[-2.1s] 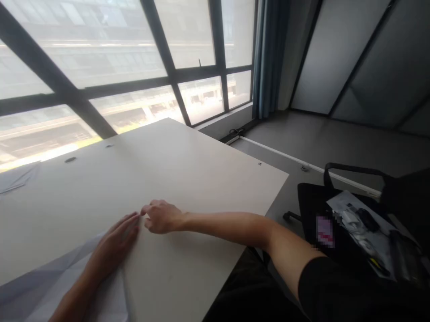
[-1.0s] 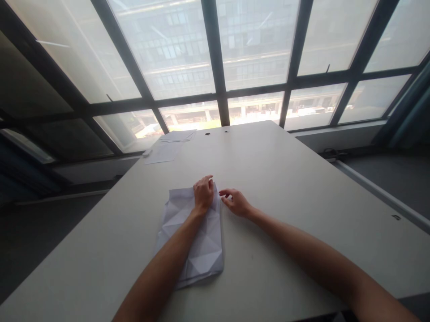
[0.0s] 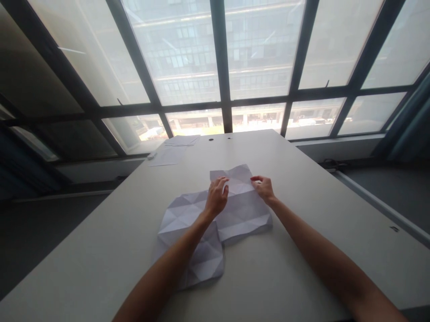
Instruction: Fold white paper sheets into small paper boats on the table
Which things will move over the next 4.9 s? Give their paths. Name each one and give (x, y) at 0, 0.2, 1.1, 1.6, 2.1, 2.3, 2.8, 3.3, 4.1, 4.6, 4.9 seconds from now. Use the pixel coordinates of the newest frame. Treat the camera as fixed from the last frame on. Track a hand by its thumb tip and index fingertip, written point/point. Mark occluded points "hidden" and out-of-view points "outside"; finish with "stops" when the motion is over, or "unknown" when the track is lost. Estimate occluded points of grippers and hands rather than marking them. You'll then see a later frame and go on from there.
white paper sheet being folded: (241, 202) (254, 204) (260, 202) (260, 200) (259, 200) (259, 198) (259, 200) (259, 198) (260, 195) (261, 191) (257, 202)
stack of creased white paper: (189, 238) (189, 238) (178, 238) stops
left hand: (227, 186)/(230, 180) (233, 196)/(235, 188) (244, 199)/(242, 188) (245, 208)/(242, 190) (245, 205)/(243, 191) (244, 204)/(243, 191) (242, 201)/(244, 194) (241, 195)/(243, 195) (241, 191)/(238, 195) (239, 185)/(233, 177) (236, 187)/(238, 181)
right hand: (252, 181)/(250, 180) (265, 182)/(262, 180) (269, 186)/(266, 181) (265, 190)/(263, 183) (259, 203)/(257, 190) (260, 203)/(258, 191) (262, 202)/(259, 195) (265, 195)/(264, 197) (272, 186)/(273, 189) (275, 181)/(276, 175) (269, 187)/(270, 178)

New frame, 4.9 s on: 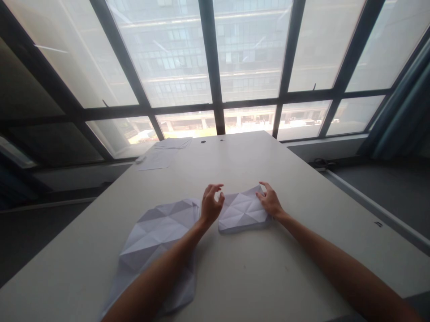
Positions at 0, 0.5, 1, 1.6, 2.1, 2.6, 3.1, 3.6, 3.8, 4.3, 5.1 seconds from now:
left hand: (223, 193)/(225, 187) (244, 220)/(244, 201) (243, 216)/(241, 199) unknown
right hand: (258, 192)/(259, 182) (250, 201)/(246, 189) (242, 208)/(242, 195) (252, 200)/(255, 189) (252, 200)/(255, 189) (252, 200)/(255, 189) (252, 200)/(255, 189) (252, 200)/(255, 189) (252, 200)/(254, 190) (241, 214)/(236, 200) (245, 209)/(240, 197)

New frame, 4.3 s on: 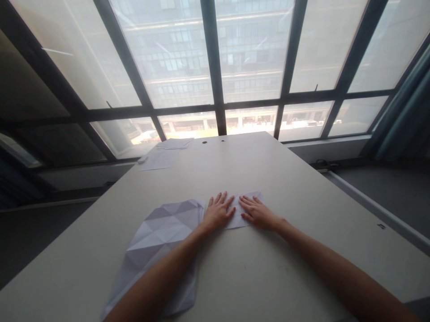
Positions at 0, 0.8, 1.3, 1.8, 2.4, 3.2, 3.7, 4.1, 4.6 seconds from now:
left hand: (235, 209)/(234, 196) (234, 211)/(243, 201) (243, 215)/(243, 199) unknown
right hand: (242, 214)/(238, 201) (246, 210)/(241, 198) (244, 212)/(242, 197) (246, 208)/(248, 194) (252, 202)/(258, 191) (257, 196)/(257, 182) (249, 210)/(242, 205) (245, 217)/(237, 211) (245, 206)/(246, 214)

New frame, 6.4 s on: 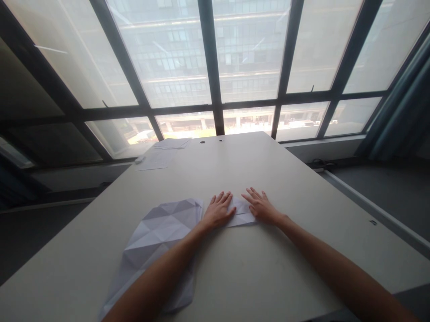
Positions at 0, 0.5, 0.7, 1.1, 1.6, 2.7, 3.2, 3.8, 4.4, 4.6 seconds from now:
left hand: (236, 209)/(233, 195) (236, 210)/(238, 198) (236, 210)/(238, 197) (236, 211)/(238, 197) (236, 210)/(238, 197) (239, 214)/(241, 200) (239, 215)/(242, 202) (239, 216)/(241, 199) (236, 210)/(236, 197) (230, 204)/(230, 195)
right hand: (252, 207)/(242, 195) (238, 217)/(234, 200) (238, 218)/(236, 198) (239, 214)/(240, 197) (242, 210)/(238, 198) unknown

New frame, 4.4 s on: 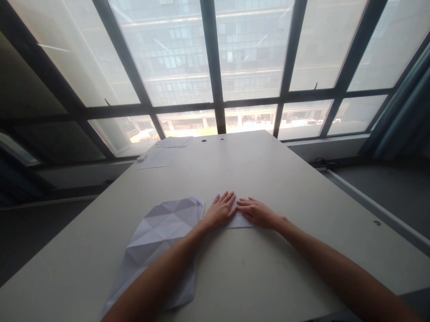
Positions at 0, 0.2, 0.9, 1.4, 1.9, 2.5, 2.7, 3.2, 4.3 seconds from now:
white paper sheet being folded: (238, 215) (236, 213) (236, 211) (241, 212) (241, 213) (241, 212) (242, 212) (243, 212) (248, 216)
left hand: (236, 209)/(237, 196) (231, 203)/(231, 194) (230, 200)/(233, 186) (239, 212)/(243, 200) (239, 211)/(244, 204) (240, 210)/(245, 209) (240, 210)/(245, 210) (241, 215)/(249, 207) (242, 217)/(251, 207)
right hand: (243, 213)/(234, 210) (242, 213)/(236, 212) (247, 208)/(245, 212) (247, 208)/(241, 209) (245, 209)/(239, 209) (245, 209)/(239, 208) (245, 209)/(240, 208) (245, 208)/(242, 208) (248, 203)/(241, 196)

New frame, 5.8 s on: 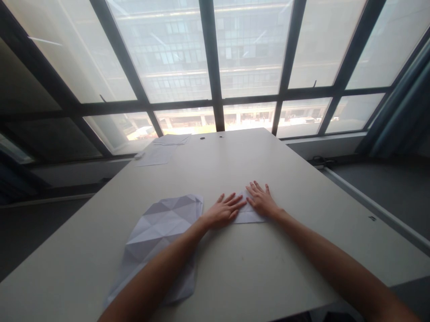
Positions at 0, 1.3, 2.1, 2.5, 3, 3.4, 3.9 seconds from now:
right hand: (247, 198)/(246, 187) (248, 204)/(241, 195) (245, 206)/(239, 196) unknown

